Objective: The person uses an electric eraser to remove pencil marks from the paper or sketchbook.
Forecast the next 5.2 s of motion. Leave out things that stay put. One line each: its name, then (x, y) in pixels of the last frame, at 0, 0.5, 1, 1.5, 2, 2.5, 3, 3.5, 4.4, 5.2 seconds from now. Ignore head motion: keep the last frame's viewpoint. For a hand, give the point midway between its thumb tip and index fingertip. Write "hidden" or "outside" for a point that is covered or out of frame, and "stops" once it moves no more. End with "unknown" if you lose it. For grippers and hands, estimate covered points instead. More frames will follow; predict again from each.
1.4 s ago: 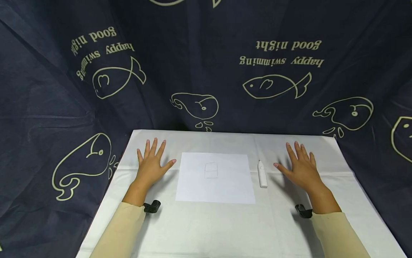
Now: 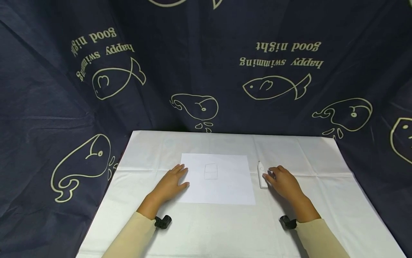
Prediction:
white electric eraser: (262, 176) (262, 175) (263, 173) (264, 171) (261, 172) (253, 177) (247, 181) stops
white paper sheet with pencil drawing: (215, 178) (215, 178) (218, 179) (223, 178) (226, 179) stops
left hand: (191, 177) (194, 182) (196, 182) (203, 183) (206, 182) unknown
right hand: (271, 174) (268, 174) (268, 174) (270, 172) (263, 175) (255, 178) (248, 183) stops

